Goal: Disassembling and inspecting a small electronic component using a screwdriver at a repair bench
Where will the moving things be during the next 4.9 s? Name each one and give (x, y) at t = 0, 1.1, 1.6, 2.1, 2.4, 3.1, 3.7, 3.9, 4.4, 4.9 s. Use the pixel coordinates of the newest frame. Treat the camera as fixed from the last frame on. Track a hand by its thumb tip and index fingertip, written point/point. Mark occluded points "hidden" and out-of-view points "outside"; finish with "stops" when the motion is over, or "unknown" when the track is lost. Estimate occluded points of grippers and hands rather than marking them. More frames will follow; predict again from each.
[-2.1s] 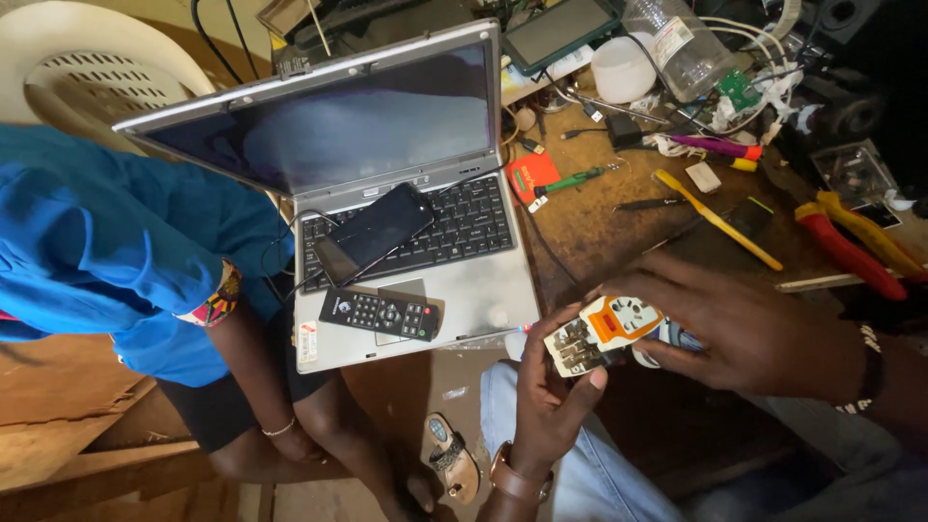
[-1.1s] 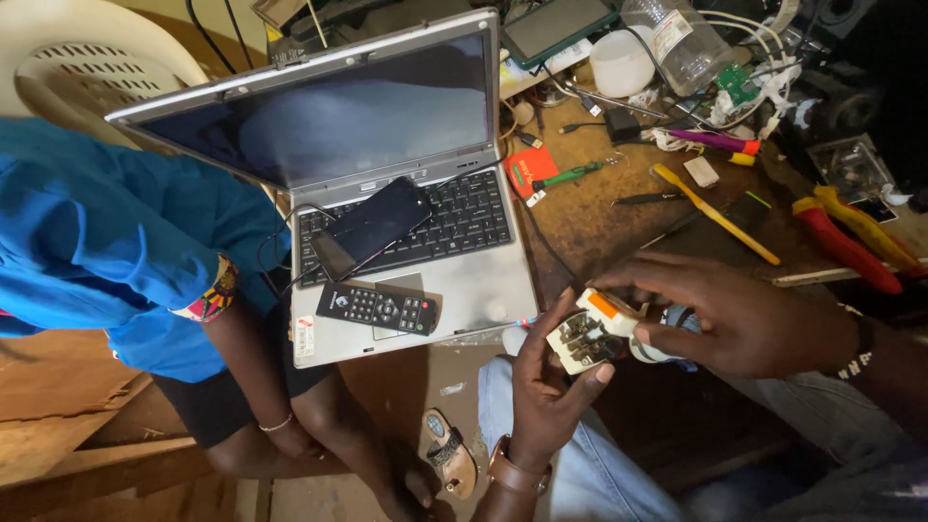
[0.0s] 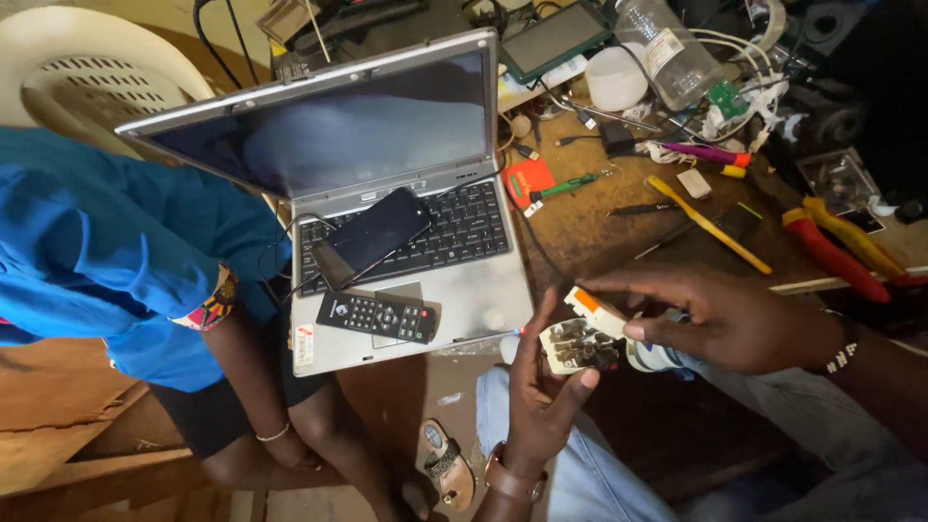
white plug adapter base with metal contacts: (577, 347) (570, 352) (562, 348) (561, 351) (567, 345) (555, 352) (561, 348) (559, 348) (566, 349) (557, 356)
orange and white plug adapter cover: (596, 312) (585, 367) (580, 358) (585, 318) (600, 292) (587, 315) (576, 307) (575, 307) (582, 313) (581, 320)
left hand: (592, 369)/(548, 292) (581, 390)/(572, 314) (578, 385)/(562, 325) (580, 371)/(559, 313) (575, 374)/(560, 314) (558, 356)/(545, 327) (532, 344)/(552, 320) (531, 341)/(553, 321) (537, 346)/(559, 324) (567, 352)/(559, 332)
right hand: (630, 329)/(582, 279) (594, 400)/(571, 348) (591, 389)/(553, 332) (607, 344)/(579, 288) (621, 311)/(587, 270) (608, 332)/(576, 297) (600, 316)/(575, 308) (599, 318)/(576, 314) (586, 335)/(570, 310) (587, 346)/(567, 310)

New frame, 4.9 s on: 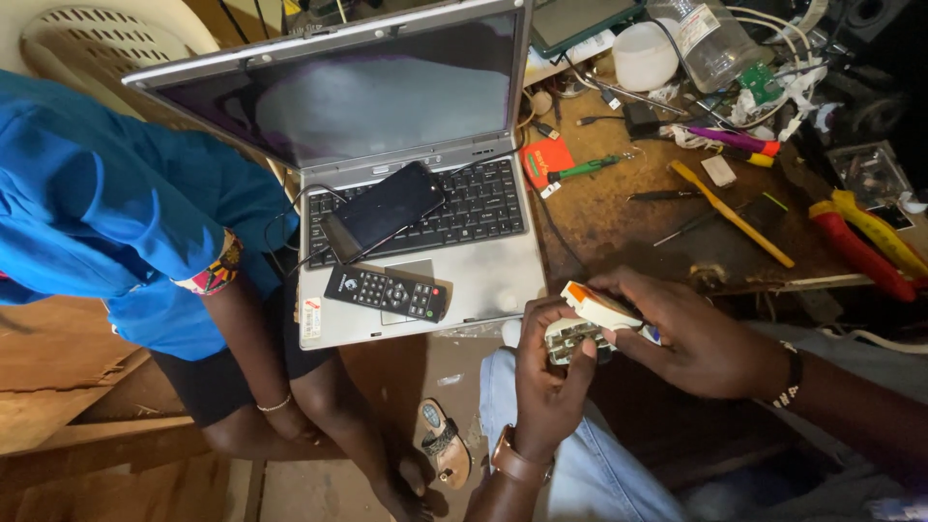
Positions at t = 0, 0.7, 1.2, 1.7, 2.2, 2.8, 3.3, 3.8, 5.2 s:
white plug adapter base with metal contacts: (576, 341) (572, 341) (562, 320) (569, 334) (585, 342) (580, 332) (578, 326) (584, 324) (587, 334)
orange and white plug adapter cover: (600, 306) (598, 310) (610, 302) (599, 322) (601, 323) (608, 310) (615, 299) (621, 291) (619, 314)
left hand: (586, 337)/(579, 316) (573, 339)/(567, 320) (571, 328)/(554, 288) (554, 330)/(547, 286) (557, 330)/(564, 289) (551, 328)/(555, 276) (567, 344)/(547, 275) (574, 351)/(553, 278) (572, 337)/(582, 302)
right hand: (606, 332)/(585, 294) (605, 334)/(581, 292) (628, 333)/(596, 286) (618, 351)/(580, 304) (618, 348)/(581, 308) (621, 339)/(588, 297) (608, 324)/(588, 282) (614, 316)/(589, 274) (651, 334)/(594, 300)

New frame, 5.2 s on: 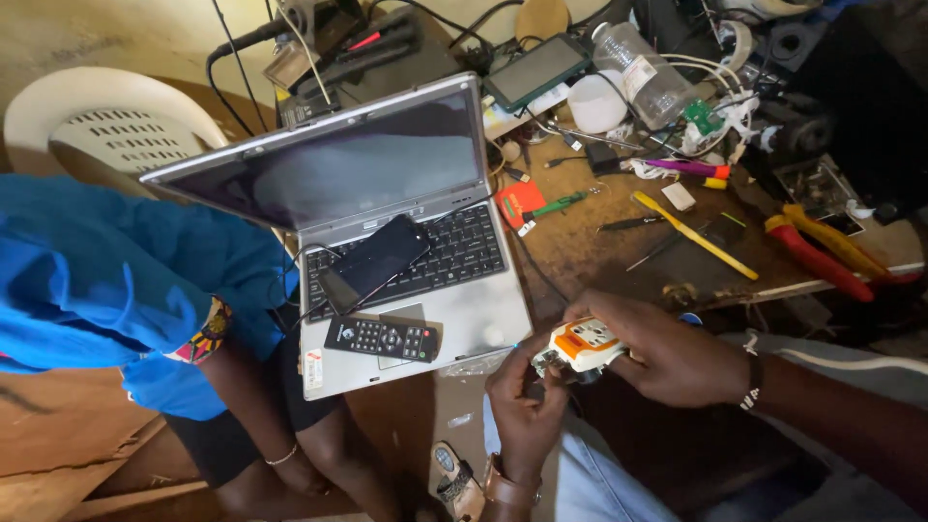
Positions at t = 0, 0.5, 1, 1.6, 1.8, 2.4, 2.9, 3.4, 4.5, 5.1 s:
orange and white plug adapter cover: (589, 342) (589, 343) (589, 342) (598, 312) (592, 319) (614, 332) (612, 348) (615, 348) (596, 315) (595, 334)
left hand: (550, 368)/(555, 334) (549, 374)/(553, 336) (549, 372)/(554, 337) (585, 383)/(552, 316) (576, 379)/(548, 321) (591, 379)/(555, 326) (599, 384)/(565, 333) (602, 384)/(570, 336) (585, 376)/(549, 335) (596, 378)/(549, 338)
right hand: (621, 358)/(565, 331) (611, 358)/(566, 334) (612, 356)/(566, 334) (596, 344)/(570, 299) (610, 351)/(576, 303) (593, 373)/(580, 327) (583, 370)/(578, 351) (582, 368)/(590, 355) (604, 351)/(572, 292) (606, 372)/(570, 323)

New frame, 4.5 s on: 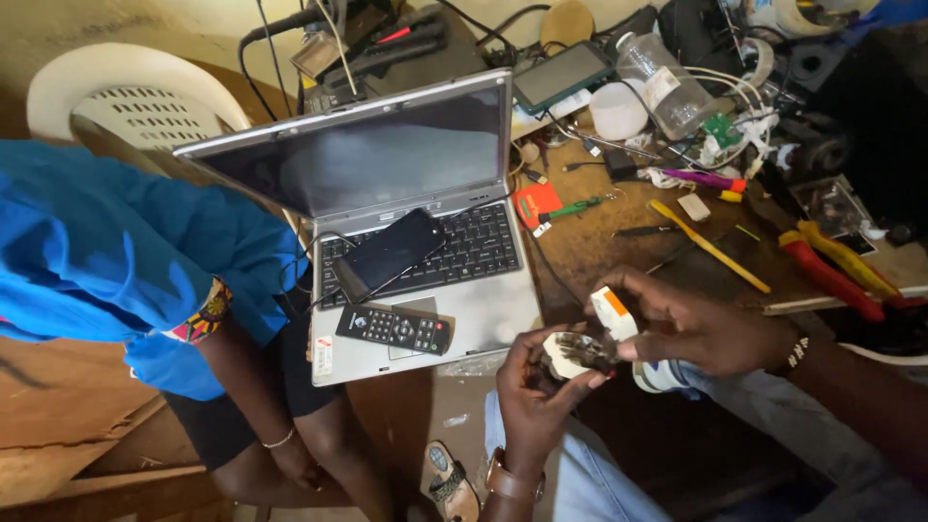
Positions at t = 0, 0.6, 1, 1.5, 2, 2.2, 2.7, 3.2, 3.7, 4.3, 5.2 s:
orange and white plug adapter cover: (613, 313) (612, 332) (604, 334) (612, 316) (628, 310) (626, 310) (616, 325) (606, 329) (603, 336) (597, 340) (591, 343)
right hand: (621, 349)/(590, 290) (622, 369)/(587, 320) (620, 367)/(586, 317) (633, 344)/(586, 292) (644, 330)/(598, 294) (640, 336)/(599, 294) (635, 352)/(590, 301) (625, 356)/(579, 304) (619, 361)/(573, 311) (611, 372)/(569, 325) (607, 379)/(563, 316)

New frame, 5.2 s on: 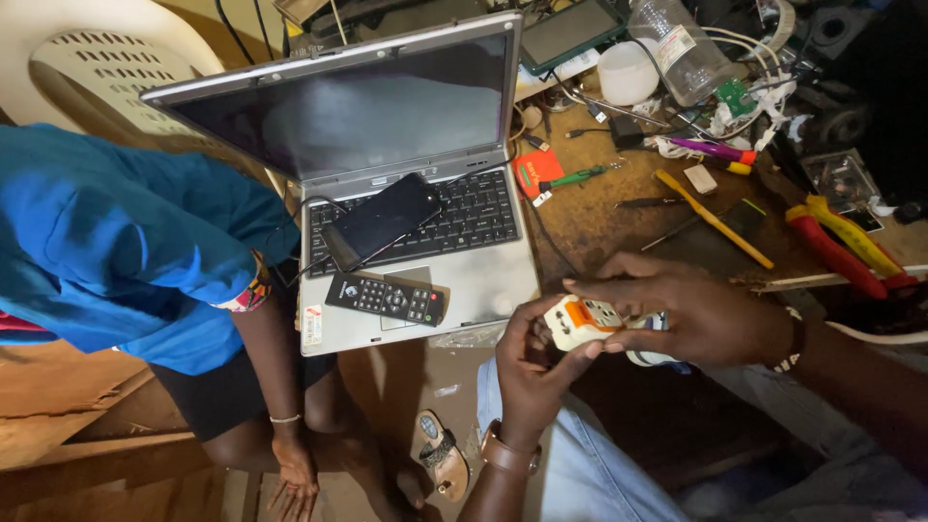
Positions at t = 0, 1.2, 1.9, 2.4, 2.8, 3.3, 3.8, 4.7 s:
white plug adapter base with metal contacts: (571, 331) (564, 335) (566, 338) (563, 339) (561, 344) (563, 346) (553, 352) (564, 347)
orange and white plug adapter cover: (592, 316) (564, 305) (570, 311) (567, 310) (563, 320) (559, 320) (557, 328) (570, 329)
left hand: (597, 345)/(563, 302) (573, 343)/(551, 311) (597, 355)/(555, 295) (596, 359)/(537, 284) (597, 358)/(547, 296) (600, 361)/(553, 311) (587, 352)/(549, 298) (587, 355)/(541, 269)
right hand: (608, 353)/(564, 288) (577, 359)/(563, 307) (605, 335)/(567, 299) (605, 332)/(566, 302) (602, 349)/(563, 323) (580, 372)/(565, 312) (582, 363)/(578, 328) (585, 363)/(561, 309)

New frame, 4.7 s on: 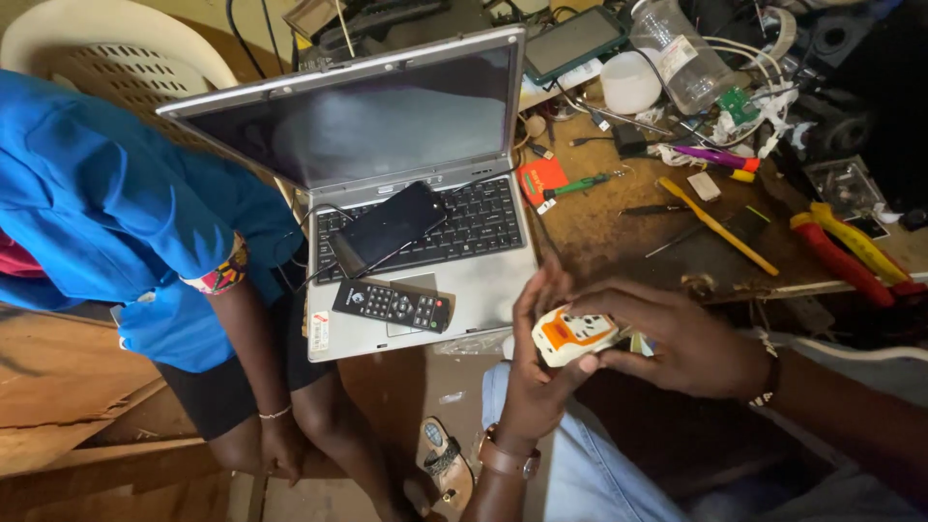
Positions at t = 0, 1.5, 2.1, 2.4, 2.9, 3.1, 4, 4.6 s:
orange and white plug adapter cover: (576, 332) (615, 283) (611, 283) (595, 289) (581, 336) (581, 333) (585, 307) (580, 300)
right hand: (591, 366)/(566, 312) (645, 260)/(593, 256) (644, 266)/(599, 257) (625, 302)/(587, 264) (605, 363)/(574, 305) (604, 361)/(570, 306) (615, 322)/(573, 285) (615, 309)/(577, 287)

